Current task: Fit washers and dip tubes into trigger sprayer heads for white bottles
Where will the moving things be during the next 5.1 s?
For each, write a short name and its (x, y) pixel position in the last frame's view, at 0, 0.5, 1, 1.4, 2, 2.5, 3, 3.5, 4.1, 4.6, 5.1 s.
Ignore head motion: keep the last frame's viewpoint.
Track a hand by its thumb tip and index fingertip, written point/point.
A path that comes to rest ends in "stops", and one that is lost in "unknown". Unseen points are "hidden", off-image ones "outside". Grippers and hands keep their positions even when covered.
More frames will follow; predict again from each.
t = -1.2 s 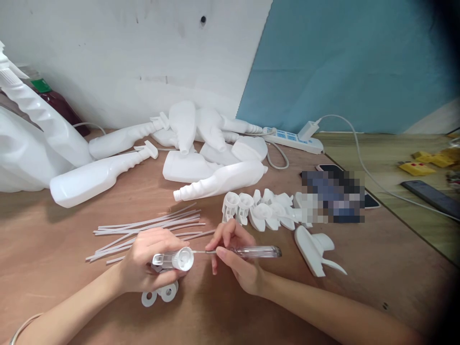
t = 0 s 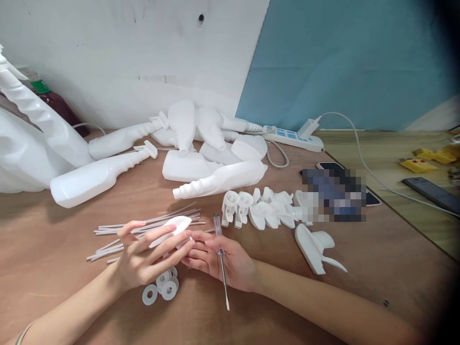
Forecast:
white trigger sprayer head: (170, 232) (173, 235) (176, 235) (172, 233) (186, 247) (181, 243) (170, 233) (157, 226) (166, 230) (169, 232) (171, 233)
clear-handled screwdriver: (221, 259) (220, 255) (220, 255) (221, 255) (221, 255) (221, 254) (221, 254) (220, 255) (224, 271) (222, 266) (226, 264)
left hand: (176, 242)/(191, 247) (179, 245)/(193, 248) (175, 250)/(184, 251) (177, 246)/(185, 251) (179, 261)/(189, 265) (179, 250)/(181, 251) (171, 238)/(168, 222) (156, 208)/(162, 208) (166, 213)/(167, 212) (170, 218)/(170, 215) (172, 220)/(171, 216)
right hand: (205, 244)/(187, 236) (201, 244)/(188, 234) (202, 241)/(190, 234) (202, 238)/(190, 235) (203, 237)/(190, 232) (203, 238)/(188, 232) (204, 238)/(185, 231) (213, 225)/(205, 253) (205, 269)/(213, 261) (203, 261)/(211, 255) (206, 256)/(215, 256)

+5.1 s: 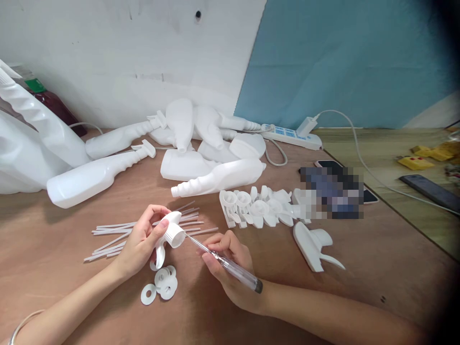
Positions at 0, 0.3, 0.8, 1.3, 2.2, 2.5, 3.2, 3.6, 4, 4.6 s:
clear-handled screwdriver: (224, 263) (226, 257) (220, 248) (216, 239) (218, 238) (218, 239) (214, 267) (229, 270) (215, 253) (211, 255)
left hand: (170, 219)/(169, 216) (170, 219)/(170, 217) (168, 218)/(168, 215) (165, 215)/(168, 214) (168, 217)/(170, 215) (170, 219)/(171, 217) (170, 219)/(170, 216) (169, 216)/(169, 214) (171, 221)/(168, 214) (172, 241)/(168, 226)
right hand: (204, 255)/(214, 255) (209, 248)/(217, 251) (206, 240)/(212, 247) (204, 238)/(209, 241) (206, 237)/(210, 238) (207, 238)/(212, 239) (196, 268)/(201, 268) (219, 267)/(210, 268) (215, 237)/(190, 222) (207, 238)/(183, 233)

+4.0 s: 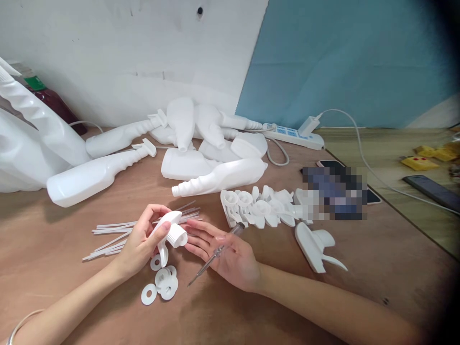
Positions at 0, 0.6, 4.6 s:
white trigger sprayer head: (170, 232) (170, 239) (275, 245)
left hand: (172, 221)/(169, 214) (172, 241)/(169, 226) (236, 252)/(249, 235)
right hand: (216, 237)/(191, 222) (208, 239)/(184, 233) (204, 238)/(193, 253)

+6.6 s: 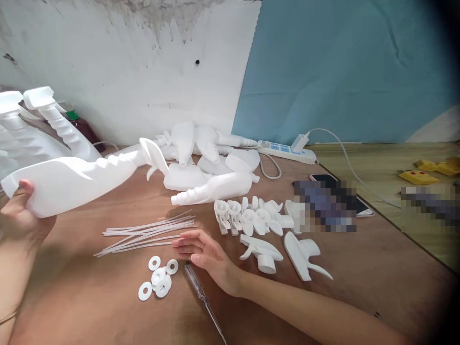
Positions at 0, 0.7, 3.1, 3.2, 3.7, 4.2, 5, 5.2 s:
white plastic bottle: (72, 183) (131, 217) (127, 216) (127, 216) (131, 213) (132, 212) (143, 206) (140, 208)
white trigger sprayer head with dip tube: (152, 158) (191, 239) (198, 247) stops
left hand: (39, 174)/(60, 176) (114, 202)/(121, 195) (83, 222)/(109, 186) (85, 224)/(110, 186) unknown
right hand: (192, 256)/(183, 239) (189, 258)/(175, 245) (194, 240)/(178, 241) (194, 239)/(178, 242) (195, 238)/(179, 243) (196, 237)/(179, 240) (197, 234)/(181, 236) (196, 234)/(180, 236)

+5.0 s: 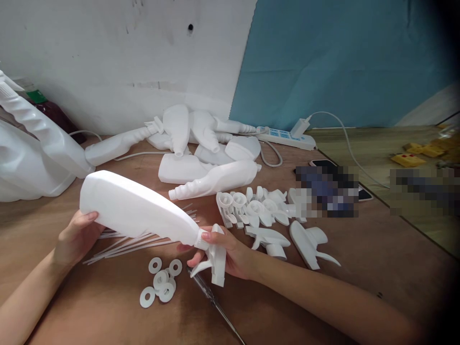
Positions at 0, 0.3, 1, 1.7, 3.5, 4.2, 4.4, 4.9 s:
white plastic bottle: (137, 209) (133, 212) (127, 211) (133, 211) (127, 217) (130, 215) stops

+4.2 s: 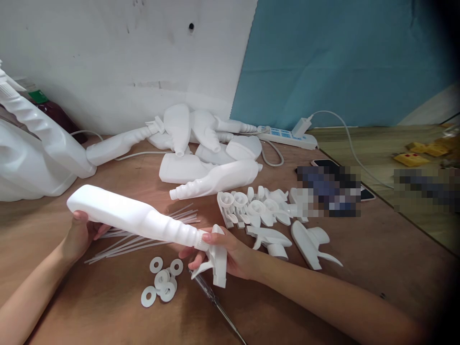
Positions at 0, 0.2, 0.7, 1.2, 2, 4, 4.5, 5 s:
white plastic bottle: (132, 215) (133, 214) (135, 213) (134, 213) (131, 206) hidden (123, 151) (146, 147)
left hand: (68, 216)/(96, 231) (73, 212)/(95, 231) (85, 202)/(92, 230) (82, 202)/(100, 215) (101, 209)/(110, 191) unknown
right hand: (204, 235)/(184, 242) (203, 236)/(183, 241) (202, 237)/(181, 240) (201, 240)/(181, 236) (202, 238)/(183, 230) (202, 254)/(186, 236) stops

